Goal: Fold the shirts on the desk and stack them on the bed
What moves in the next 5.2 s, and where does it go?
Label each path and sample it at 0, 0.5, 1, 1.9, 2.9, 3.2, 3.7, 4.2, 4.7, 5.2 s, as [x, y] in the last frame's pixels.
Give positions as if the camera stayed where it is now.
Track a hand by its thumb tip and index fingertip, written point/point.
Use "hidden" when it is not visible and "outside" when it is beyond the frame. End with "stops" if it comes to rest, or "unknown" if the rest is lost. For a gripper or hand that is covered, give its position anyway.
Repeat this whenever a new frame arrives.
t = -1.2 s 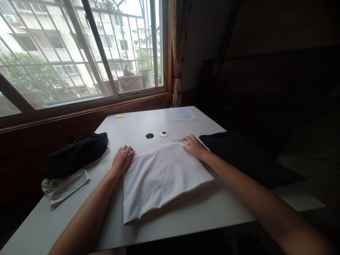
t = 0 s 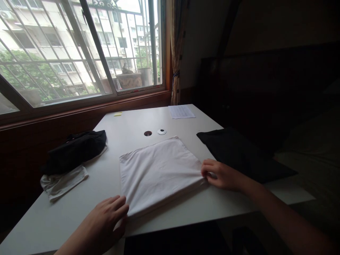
left hand: [123, 216]/[125, 220] [152, 162]/[153, 153] [137, 154]/[138, 148] [135, 153]/[137, 149] [133, 153]/[134, 149] [131, 152]/[132, 148] [137, 153]/[139, 147] [145, 158]/[146, 149] [144, 158]/[144, 149] [140, 156]/[141, 150]
right hand: [208, 175]/[205, 178] [161, 153]/[159, 146] [178, 147]/[176, 142] [206, 177]/[198, 176] [172, 195]/[166, 194] [160, 202]/[162, 203] [163, 175]/[156, 169] [170, 149]/[169, 143] [158, 183]/[156, 166] [191, 177]/[186, 164]

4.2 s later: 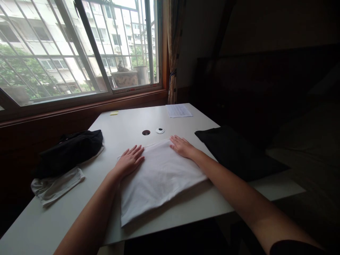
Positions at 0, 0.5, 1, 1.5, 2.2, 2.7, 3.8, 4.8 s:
folded white shirt: [158, 176] [158, 177] [159, 176] [158, 177] [169, 166] [169, 166] [176, 176] [176, 179]
left hand: [144, 158]/[144, 149] [143, 158]/[143, 149] [139, 156]/[140, 150] [131, 157]/[130, 152] [140, 181]/[145, 165] [148, 165]/[142, 146] [145, 145]/[144, 141] [167, 151]/[167, 144]
right hand: [169, 148]/[168, 142] [158, 183]/[155, 165] [191, 176]/[185, 162] [199, 180]/[195, 183] [188, 142]/[190, 137] [189, 158]/[190, 147] [192, 157]/[189, 149] [188, 160]/[183, 152]

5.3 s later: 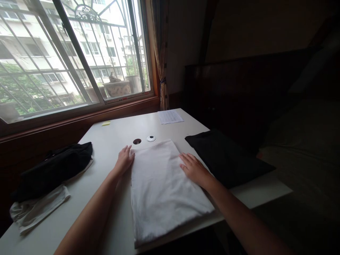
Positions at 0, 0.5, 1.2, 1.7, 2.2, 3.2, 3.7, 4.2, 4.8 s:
folded white shirt: [164, 188] [163, 187] [163, 188] [175, 188] [186, 175] [223, 153] [224, 154] [228, 155] [227, 156]
left hand: [135, 153]/[133, 146] [136, 159]/[130, 150] [142, 156]/[131, 145] [147, 161]/[143, 148] [150, 154]/[148, 136] [192, 141]/[183, 131] [203, 148]/[190, 136] [206, 152]/[196, 139] [227, 190]/[233, 178]
right hand: [181, 165]/[179, 156] [182, 163]/[181, 153] [185, 179]/[182, 161] [205, 179]/[198, 173] [213, 159]/[207, 156] [255, 154]/[250, 150] [262, 155]/[258, 151] unknown

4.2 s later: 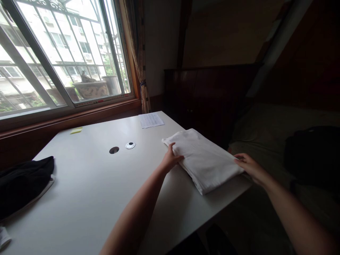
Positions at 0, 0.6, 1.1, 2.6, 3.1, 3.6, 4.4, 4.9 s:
folded white shirt: [202, 159] [200, 160] [187, 158] [183, 179] stops
black shirt with pink print: [23, 184] [23, 184] [23, 184] [23, 184] outside outside outside [85, 191]
crumpled off-white shirt: [4, 237] [4, 237] [4, 237] [4, 237] [4, 237] outside outside outside
left hand: [184, 157]/[175, 143] [204, 194]/[208, 180] [193, 211]/[199, 192] [82, 186]/[86, 178] [18, 200]/[6, 192] [10, 206]/[11, 201] [59, 188]/[64, 185] [119, 209]/[122, 208]

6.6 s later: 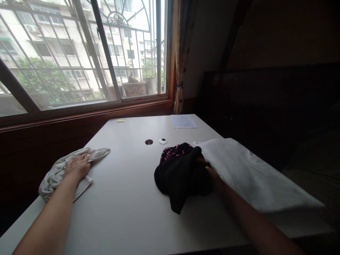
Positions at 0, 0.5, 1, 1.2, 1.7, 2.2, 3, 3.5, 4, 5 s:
black shirt with pink print: [182, 174] [181, 176] [191, 176] [193, 179] [176, 170] [149, 170] [145, 164] [150, 174] [142, 177] [144, 159]
crumpled off-white shirt: [66, 175] [51, 183] stops
left hand: [90, 162]/[92, 155] [116, 165]/[118, 159] [164, 183]/[165, 174] [167, 181]/[166, 175] [125, 148]/[119, 147] unknown
right hand: [203, 162]/[193, 158] [198, 170]/[189, 164] [223, 167]/[219, 155] [206, 186]/[197, 167] [217, 144]/[216, 148] [218, 140]/[215, 141] [196, 180]/[192, 179] [168, 196]/[154, 202] [152, 166]/[149, 167] [177, 129]/[181, 131]

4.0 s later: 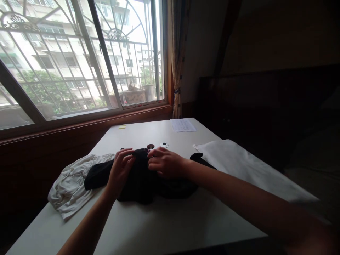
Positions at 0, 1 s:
black shirt with pink print: [146, 178] [147, 162]
left hand: [134, 159]/[136, 153] [128, 151]/[133, 150]
right hand: [155, 168]/[153, 170] [176, 133]/[180, 135]

